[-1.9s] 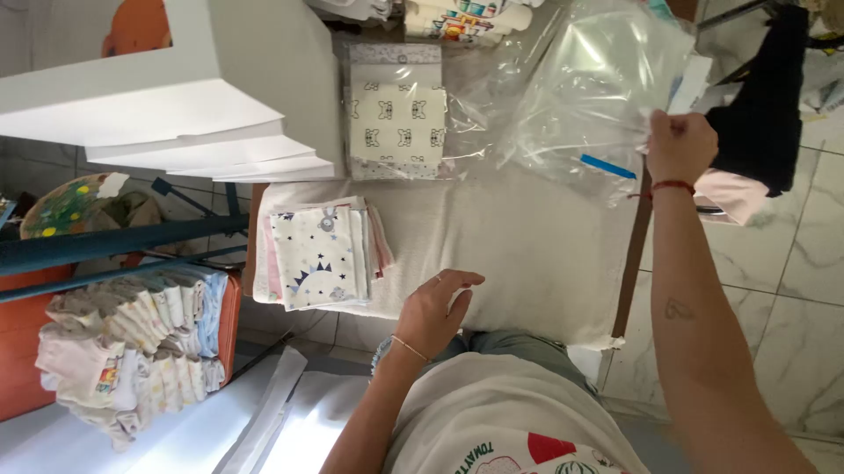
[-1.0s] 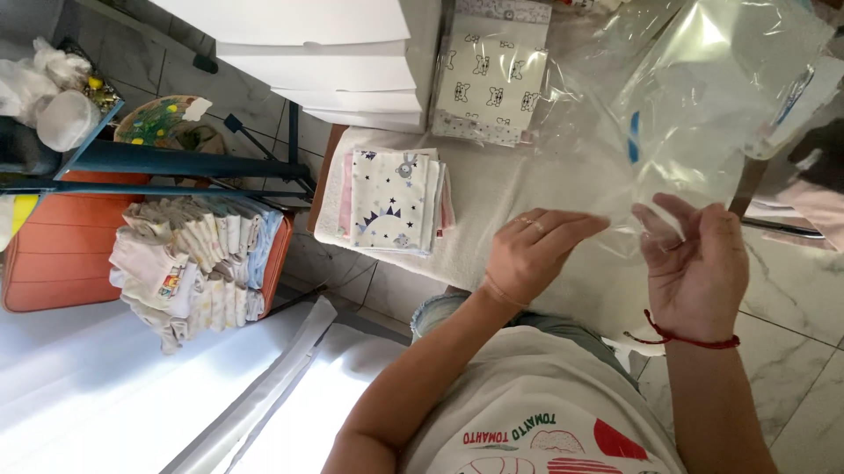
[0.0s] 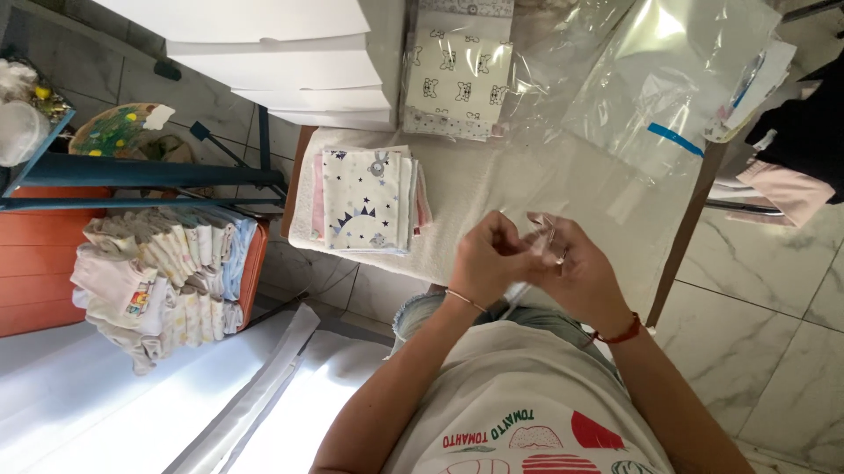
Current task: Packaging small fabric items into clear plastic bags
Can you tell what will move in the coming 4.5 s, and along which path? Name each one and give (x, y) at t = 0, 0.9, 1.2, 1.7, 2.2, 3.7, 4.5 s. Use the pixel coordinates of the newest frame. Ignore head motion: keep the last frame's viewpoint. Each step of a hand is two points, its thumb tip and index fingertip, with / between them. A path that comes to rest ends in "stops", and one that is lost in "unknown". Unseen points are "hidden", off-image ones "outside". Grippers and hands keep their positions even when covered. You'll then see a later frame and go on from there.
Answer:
clear plastic bag: (561, 217) (578, 215) (570, 223) (601, 236) (609, 266) (523, 252) (521, 243)
left hand: (544, 254)/(512, 242) (602, 254)/(574, 245) (607, 256)/(582, 245) (649, 313)/(634, 298) (698, 372)/(685, 356) (455, 227)/(454, 224) (454, 277)/(448, 262)
right hand: (519, 275)/(534, 219) (583, 259)/(567, 234) (583, 261)/(565, 257) (571, 258)/(569, 241) (570, 229)/(579, 208) (578, 272)/(571, 245) (585, 292)/(595, 250)

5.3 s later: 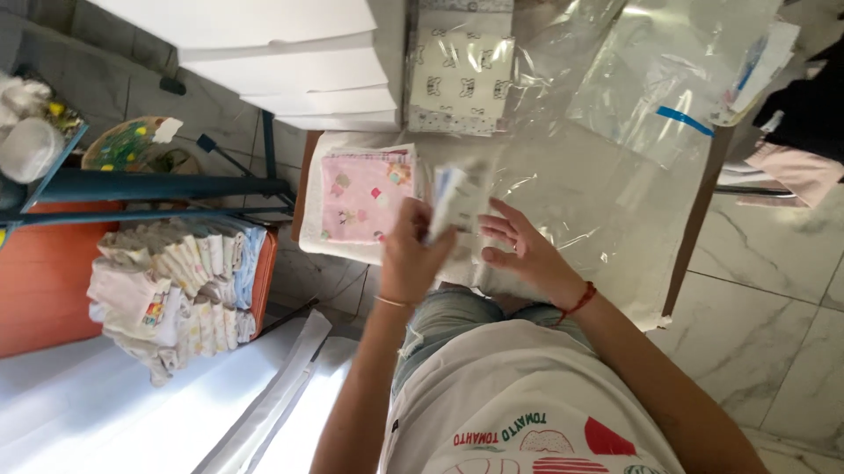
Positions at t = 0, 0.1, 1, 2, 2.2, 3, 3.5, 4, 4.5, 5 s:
folded star-print and blue cloth set: (459, 211) (518, 222) (541, 225) (549, 225) (552, 227) (555, 231) (554, 229) (559, 228) (569, 234) (561, 233)
left hand: (454, 231)/(432, 222) (491, 235)/(472, 213) (503, 224)/(496, 219) (536, 227)/(525, 223) (559, 243)/(554, 236) (507, 228)/(511, 213) (518, 227)/(505, 219) (549, 230)/(527, 199) (543, 237)/(535, 207) (525, 240)/(528, 210)
right hand: (482, 252)/(494, 202) (501, 236)/(506, 209) (557, 231)/(564, 233) (564, 234)/(578, 233) (584, 233)/(592, 224) (574, 234)/(585, 236) (577, 231)/(586, 238) (579, 232)/(584, 239) (588, 239)/(611, 229) (585, 239)/(599, 230)

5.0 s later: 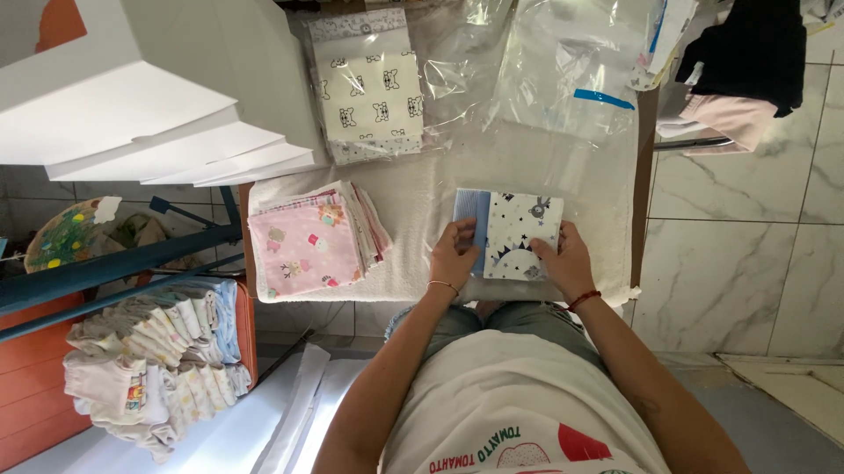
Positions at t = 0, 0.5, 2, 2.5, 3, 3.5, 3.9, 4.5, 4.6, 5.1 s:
left hand: (474, 249)/(471, 218) (462, 248)/(462, 225) (481, 246)/(488, 221) (487, 246)/(492, 221) (466, 245)/(461, 231) (491, 246)/(468, 230) (514, 245)/(489, 221) (459, 254)/(451, 224) (453, 256)/(441, 235) (498, 249)/(475, 246)
right hand: (530, 238)/(544, 224) (524, 234)/(537, 219) (543, 232)/(553, 232) (552, 228)/(560, 226) (491, 249)/(500, 229) (501, 244)/(492, 215) (535, 239)/(539, 211) (530, 245)/(527, 223) (514, 241)/(509, 218) (496, 234)/(498, 202)

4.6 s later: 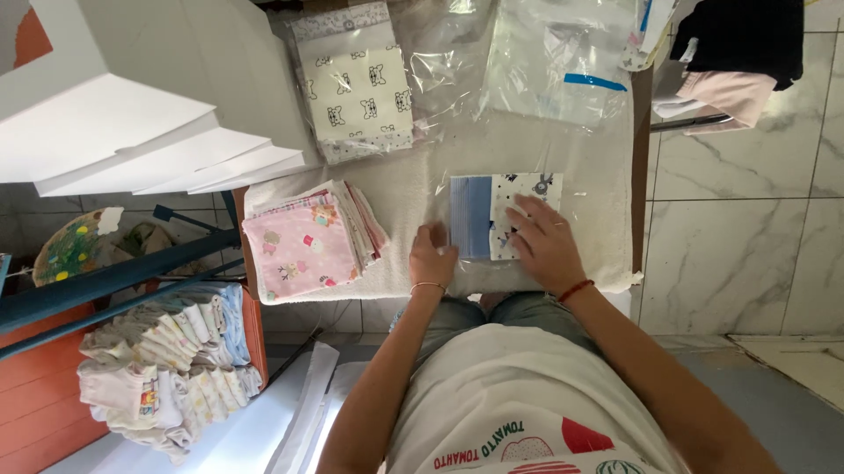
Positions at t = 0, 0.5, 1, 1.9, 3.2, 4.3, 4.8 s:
clear plastic bag: (524, 224) (524, 224) (524, 224) (530, 224) (514, 209) (502, 203) (503, 205)
folded star-print and blue cloth set: (505, 216) (504, 210) (483, 208) (692, 248) (601, 232) (592, 254) (581, 242)
left hand: (450, 251)/(437, 230) (494, 242)/(472, 240) (486, 245)/(480, 238) (574, 246)/(556, 231) (547, 233)/(554, 204) (548, 223)/(576, 195) (537, 255)/(576, 207)
right hand: (510, 232)/(503, 209) (491, 226)/(491, 194) (503, 218)/(516, 181) (709, 259)/(700, 245) (603, 251)/(614, 227) (587, 246)/(594, 226) (585, 253)/(582, 232)

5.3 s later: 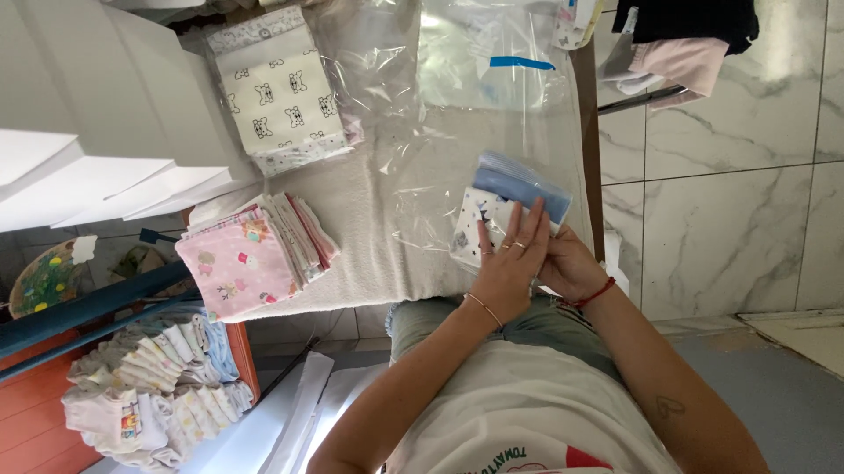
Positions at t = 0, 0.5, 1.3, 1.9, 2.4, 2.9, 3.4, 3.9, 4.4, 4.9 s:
clear plastic bag: (468, 204) (493, 211) (491, 212) (493, 212) (492, 215) (499, 213) (412, 152) (304, 69) (300, 59) (300, 59)
folded star-print and blue cloth set: (508, 213) (471, 202) (473, 202) (461, 207) (456, 210) (465, 213) (383, 158) (275, 70) stops
clear plastic bag: hidden hidden hidden hidden hidden hidden hidden hidden (474, 26) (463, 50)
left hand: (515, 274)/(550, 217) (568, 282)/(593, 235) (458, 212)/(449, 177) (472, 234)/(431, 192) (504, 269)/(500, 211) (427, 208)/(409, 198) (313, 169)/(304, 166) (305, 93)/(253, 61) (345, 143)/(320, 111) (428, 245)/(433, 223)
right hand: (531, 238)/(525, 219) (478, 215)/(511, 225) (485, 227)/(519, 183) (538, 249)/(538, 196) (559, 240)/(610, 205) (541, 216)/(564, 209) (417, 108)/(427, 105) (335, 24)/outside (562, 89)/(557, 82) (467, 179)/(464, 112)

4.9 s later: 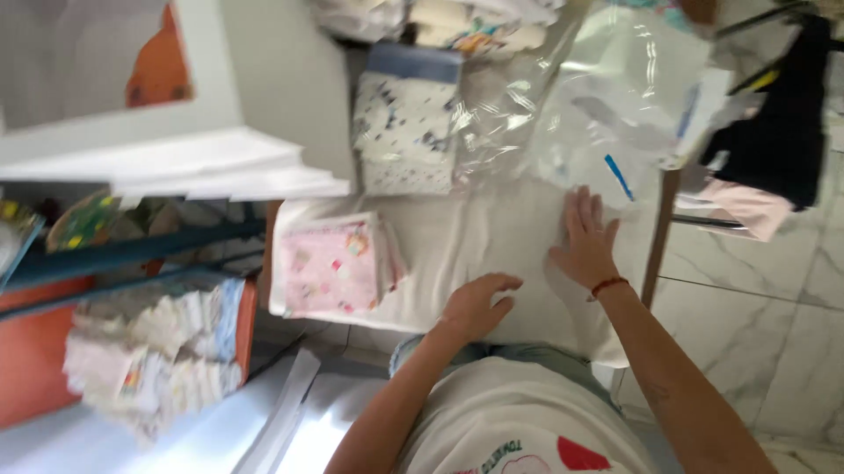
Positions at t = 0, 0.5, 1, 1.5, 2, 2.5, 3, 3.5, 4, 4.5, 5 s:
clear plastic bag: (600, 151) (511, 252) (508, 286) stops
pink cartoon-print cloth: (330, 270) (330, 270) (330, 270) (331, 268) (321, 274) (476, 306) (497, 291) (500, 269) (488, 274) (458, 285) (432, 276)
pink striped cloth: hidden hidden hidden hidden hidden hidden hidden (506, 288) (501, 294) (545, 291) (547, 285)
left hand: (510, 300)/(519, 281) (485, 270)/(475, 264) (438, 281)/(437, 277) (305, 300)/(280, 300) (322, 307)/(305, 319) (392, 312)/(382, 298) (430, 322)/(437, 311) (506, 310)/(495, 273) (502, 307)/(490, 276) (446, 287)/(443, 275) (443, 302)/(438, 281)
right hand: (555, 250)/(570, 193) (501, 311)/(496, 290) (545, 272)/(558, 270) (553, 272)/(578, 251) (474, 301)/(475, 274) (491, 301)/(486, 285) (513, 290)/(511, 281) (503, 296)/(511, 275) (495, 292)/(504, 273) (566, 283)/(565, 271) (558, 288)/(557, 270)

